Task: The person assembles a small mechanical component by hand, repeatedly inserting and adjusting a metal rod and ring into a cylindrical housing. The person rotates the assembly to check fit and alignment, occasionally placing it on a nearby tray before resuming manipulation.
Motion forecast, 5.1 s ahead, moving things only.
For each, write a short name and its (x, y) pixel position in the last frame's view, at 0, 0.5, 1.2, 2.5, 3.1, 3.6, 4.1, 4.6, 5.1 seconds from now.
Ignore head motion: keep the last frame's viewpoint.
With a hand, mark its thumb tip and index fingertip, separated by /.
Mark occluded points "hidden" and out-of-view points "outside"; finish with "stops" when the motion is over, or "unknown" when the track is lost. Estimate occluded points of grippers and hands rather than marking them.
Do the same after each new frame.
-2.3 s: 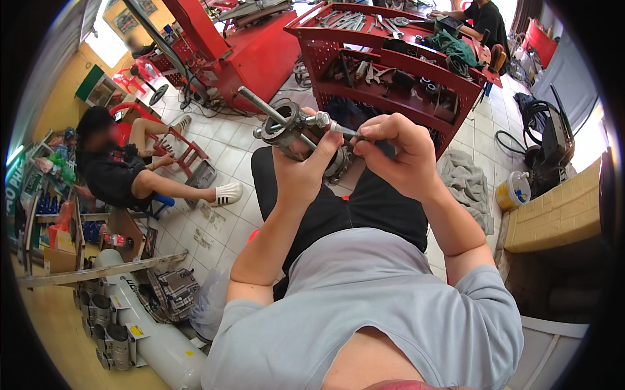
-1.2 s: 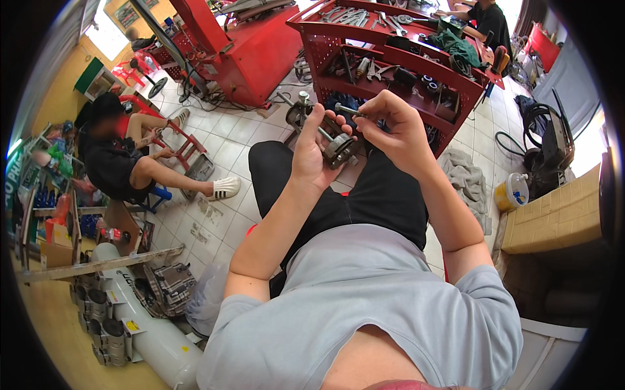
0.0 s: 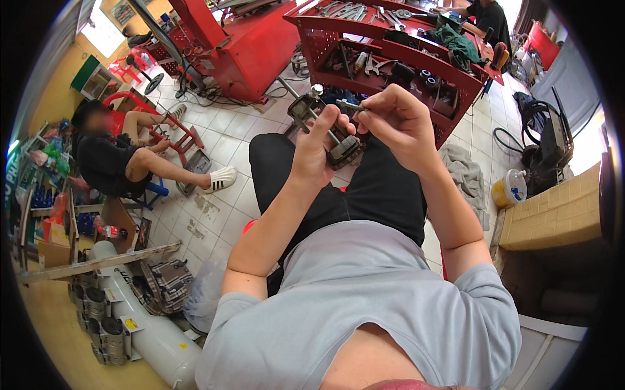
cylindrical metal housing with rod and bolts: (325, 131) (327, 133) (312, 127) (315, 120) (316, 126) stops
small dark socket wrench: (355, 107) (355, 108) (351, 113) (349, 112) (351, 115) (346, 117) (353, 116) (350, 116) (355, 115)
left hand: (328, 106)/(339, 113) (329, 107)/(341, 117) (328, 107)/(325, 104) (332, 106)/(323, 102) (334, 111)/(327, 107) unknown
right hand: (364, 117)/(366, 109) (360, 119)/(363, 112) (358, 121)/(357, 109) (366, 117)/(350, 110) (366, 122)/(346, 109) (367, 120)/(351, 114) (366, 120)/(354, 108) (366, 119)/(355, 110) (368, 121)/(356, 116)

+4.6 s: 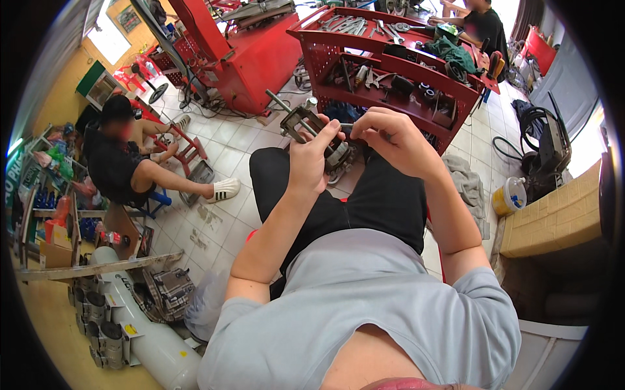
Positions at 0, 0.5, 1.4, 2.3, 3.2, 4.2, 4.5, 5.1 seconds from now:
cylindrical metal housing with rod and bolts: (316, 135) (316, 138) (321, 140) (330, 144) (342, 154) (347, 151) (350, 153) (356, 140)
small dark socket wrench: (350, 129) (355, 128) (357, 132) (366, 128) (381, 130) (355, 110) (361, 110) (371, 104)
left hand: (334, 122)/(328, 119) (333, 121)/(327, 118) (336, 126)/(332, 123) (338, 127)/(343, 127) (349, 140)/(354, 138) (356, 142)/(363, 138) (287, 136)/(350, 135) (337, 129)/(335, 121)
right hand: (365, 132)/(354, 124) (367, 134)/(356, 129) (363, 139)/(361, 125) (363, 138)/(363, 122) (363, 126)/(356, 113) (357, 136)/(360, 122) (360, 139)/(363, 122) (370, 133)/(370, 114)

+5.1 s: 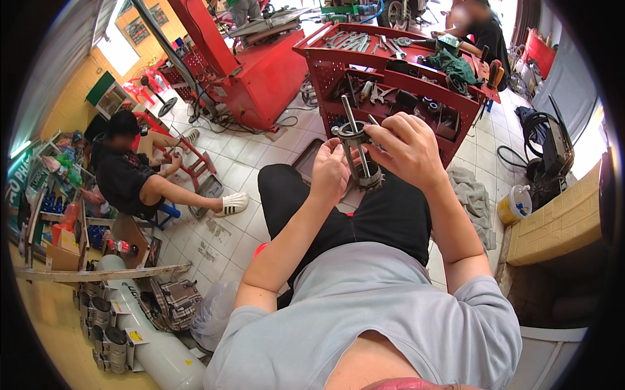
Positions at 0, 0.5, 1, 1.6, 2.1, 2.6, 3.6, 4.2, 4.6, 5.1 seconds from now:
cylindrical metal housing with rod and bolts: (360, 155) (362, 155) (363, 153) (366, 151) (366, 149) (366, 151) (361, 150) (349, 148) stops
small dark socket wrench: (373, 121) (376, 119) (379, 116) (381, 115) (381, 114) (382, 114) (379, 111) (371, 137) stops
left hand: (342, 145)/(340, 137) (341, 155)/(336, 142) (347, 147)/(341, 135) (354, 148)/(356, 138) (348, 143)/(354, 137) (349, 145)/(356, 144) (340, 141)/(353, 134) (338, 138)/(343, 132) stops
right hand: (373, 148)/(372, 130) (375, 146)/(374, 129) (375, 143)/(375, 126) (376, 142)/(376, 123) (378, 141)/(377, 123) (377, 139)/(378, 122) (377, 136)/(375, 120) (360, 140)/(363, 131) (356, 137)/(366, 132) (355, 137)/(365, 131)

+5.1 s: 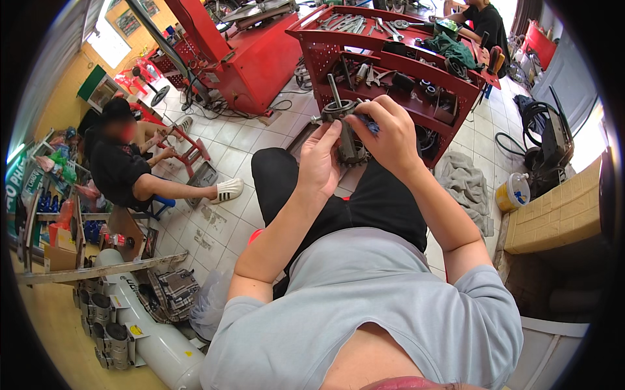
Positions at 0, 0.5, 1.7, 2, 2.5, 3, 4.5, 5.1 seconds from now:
small dark socket wrench: (368, 119) (367, 131) hidden hidden (356, 128) (356, 134) (358, 129) (366, 126)
left hand: (335, 122)/(340, 118) (333, 123)/(339, 117) (342, 130)/(347, 123) (342, 129)/(347, 123) (341, 130)/(346, 125) (342, 130)/(347, 124) (350, 134)/(347, 121) (350, 132)/(346, 124)
right hand: (351, 119)/(361, 113) (354, 133)/(355, 121) (348, 139)/(351, 129) (351, 139)/(354, 129) (351, 136)/(365, 133) (356, 142)/(357, 129) (351, 131)/(357, 119) (359, 126)/(378, 131)

